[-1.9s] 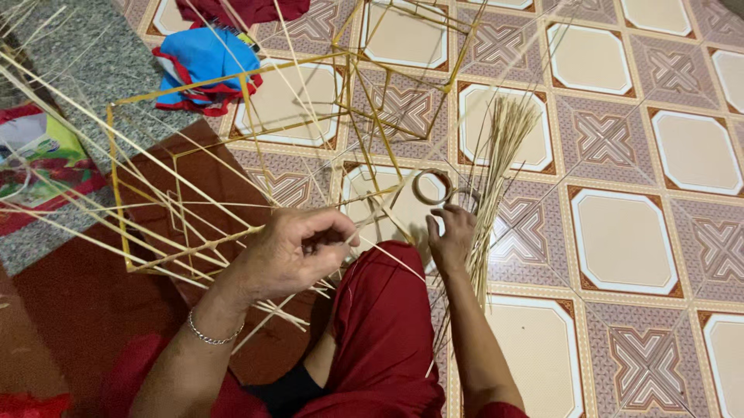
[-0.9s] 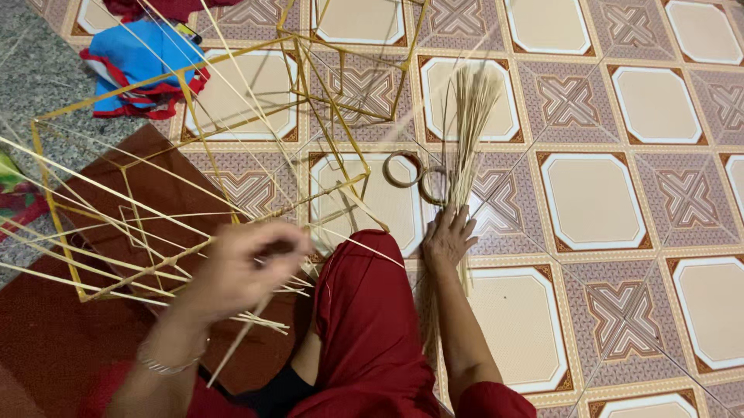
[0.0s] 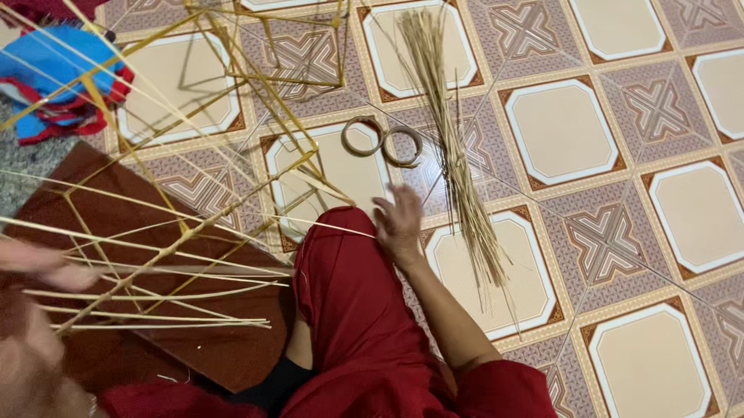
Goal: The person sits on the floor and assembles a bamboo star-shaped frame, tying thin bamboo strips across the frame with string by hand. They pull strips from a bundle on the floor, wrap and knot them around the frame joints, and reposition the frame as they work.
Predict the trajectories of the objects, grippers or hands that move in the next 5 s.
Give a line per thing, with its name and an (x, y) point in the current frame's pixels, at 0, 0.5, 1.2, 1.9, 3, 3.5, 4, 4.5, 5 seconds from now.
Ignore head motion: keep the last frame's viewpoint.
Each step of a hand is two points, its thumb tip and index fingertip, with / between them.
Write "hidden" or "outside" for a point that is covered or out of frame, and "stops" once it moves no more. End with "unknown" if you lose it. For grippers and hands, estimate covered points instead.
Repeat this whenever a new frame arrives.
strip of brown tape: (321, 186) (321, 186) (346, 182) (238, 97) (298, 167) (301, 167) (304, 166) (307, 165) (322, 154)
left hand: (41, 259)/(53, 260) (164, 108)/(165, 105) (288, 144)/(290, 147) (291, 160)/(296, 152) (293, 153)/(293, 154) (292, 151)/(291, 152) (293, 146)/(300, 141) (291, 177)/(297, 154) (302, 157)/(295, 149)
right hand: (376, 205)/(378, 196) (321, 177)/(319, 167) (330, 135)/(330, 152) (265, 61)/(263, 100) (305, 173)/(310, 173) (303, 176)/(302, 183) (307, 179)/(310, 179) (323, 148)/(324, 152) (320, 96)/(309, 86)

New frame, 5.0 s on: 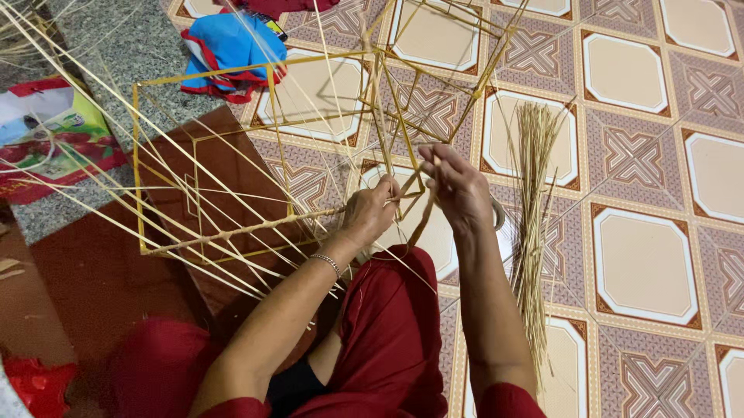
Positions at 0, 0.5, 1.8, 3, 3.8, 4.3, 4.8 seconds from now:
strip of brown tape: (427, 209) (406, 155) (420, 175) (412, 225) stops
left hand: (398, 200)/(396, 191) (384, 203)/(398, 201) (391, 194)/(401, 201) (398, 203)/(396, 206) (396, 205)/(395, 204) (396, 207)/(395, 204) (389, 207)/(370, 166)
right hand: (444, 159)/(435, 146) (420, 129)/(420, 118) (427, 136)/(406, 160) (525, 264)/(529, 265) (528, 257)/(537, 258) (549, 253)/(550, 256) (540, 261)/(539, 254)

